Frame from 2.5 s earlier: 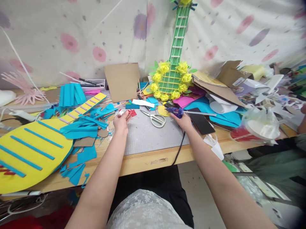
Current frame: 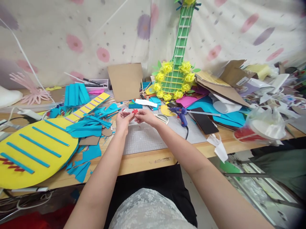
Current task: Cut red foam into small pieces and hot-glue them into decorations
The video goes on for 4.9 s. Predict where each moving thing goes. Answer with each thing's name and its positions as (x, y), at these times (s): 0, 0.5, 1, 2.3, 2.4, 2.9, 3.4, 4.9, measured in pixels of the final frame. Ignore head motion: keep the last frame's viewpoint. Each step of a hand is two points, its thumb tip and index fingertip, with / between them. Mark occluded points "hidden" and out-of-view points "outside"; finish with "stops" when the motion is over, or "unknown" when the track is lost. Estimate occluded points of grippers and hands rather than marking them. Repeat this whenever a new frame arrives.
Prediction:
white-handled scissors: (160, 118) (160, 118) (160, 118) (160, 118) (160, 118) (160, 118) (156, 117) (148, 119)
left hand: (134, 113)/(126, 113) (135, 113)/(126, 112) (134, 114)/(125, 114) (132, 109)/(135, 112) (134, 110)/(135, 113) (136, 113)/(135, 116) (133, 113)/(131, 115) (131, 113)/(129, 116)
right hand: (134, 116)/(135, 117) (134, 117)/(135, 118) (135, 116)/(135, 117) (137, 115)/(137, 116) (137, 115)/(138, 115) (142, 115)/(143, 117) (160, 121)/(161, 119) (150, 122)/(152, 118)

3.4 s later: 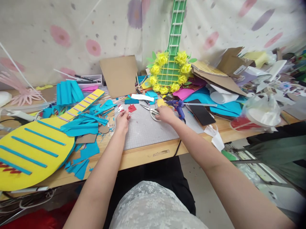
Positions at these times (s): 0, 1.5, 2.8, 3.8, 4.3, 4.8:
white-handled scissors: (152, 111) (144, 114) stops
right hand: (157, 115)/(158, 113) (147, 117)/(149, 113) stops

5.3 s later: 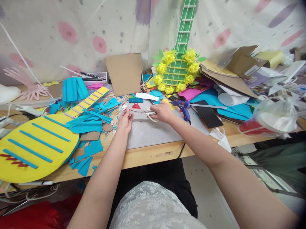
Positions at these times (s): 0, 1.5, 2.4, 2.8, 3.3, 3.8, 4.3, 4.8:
white-handled scissors: (147, 113) (155, 113) (155, 113) (155, 113) (152, 112) (146, 108) (139, 114) (139, 116)
small red foam strip: (131, 113) (126, 113) (124, 113) (126, 113) (125, 112) (119, 110) (122, 110) (124, 111)
left hand: (130, 107)/(129, 110) (122, 108)/(121, 111) (121, 107)/(125, 109) (125, 111)/(125, 110) (123, 111)/(124, 109) (117, 109)/(118, 108) (121, 109)/(122, 108) (122, 110)/(122, 108)
right hand: (149, 116)/(152, 113) (128, 113)/(129, 112) (129, 115)/(128, 117) (128, 115)/(128, 118) (156, 115)/(157, 109) (148, 113)/(149, 109) (138, 120)/(143, 115) (138, 121)/(144, 116)

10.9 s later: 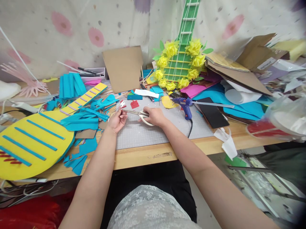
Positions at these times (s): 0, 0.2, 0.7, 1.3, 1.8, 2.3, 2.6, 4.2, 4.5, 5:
white-handled scissors: (139, 114) (139, 115) (139, 114) (140, 115) (140, 115) (140, 117) (140, 116) (151, 106) stops
right hand: (138, 120)/(144, 115) (138, 120)/(144, 115) (139, 121)/(144, 115) (138, 122)/(144, 116) (139, 121)/(145, 116) (138, 123)/(144, 118) (139, 121)/(145, 117) (153, 109)/(156, 105) stops

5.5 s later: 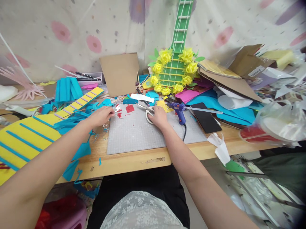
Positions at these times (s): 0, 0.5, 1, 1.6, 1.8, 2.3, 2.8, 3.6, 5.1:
white-handled scissors: (147, 109) (146, 106) (142, 110) (140, 114) (139, 115) (138, 116) (138, 117) (138, 117) (149, 112)
left hand: (113, 114)/(113, 116) (118, 113)/(117, 115) (126, 114)/(122, 113) (128, 112)/(124, 111) (128, 114)/(124, 113) (127, 115)/(124, 112) (127, 115)/(124, 113) (127, 115)/(124, 113) (127, 117)/(126, 115)
right hand: (148, 114)/(151, 110) (148, 110)/(151, 107) (141, 112)/(147, 111) (140, 117)/(145, 114) (139, 118)/(143, 114) (138, 119)/(143, 115) (138, 119)/(143, 116) (138, 118)/(144, 115) (121, 113)/(123, 113)

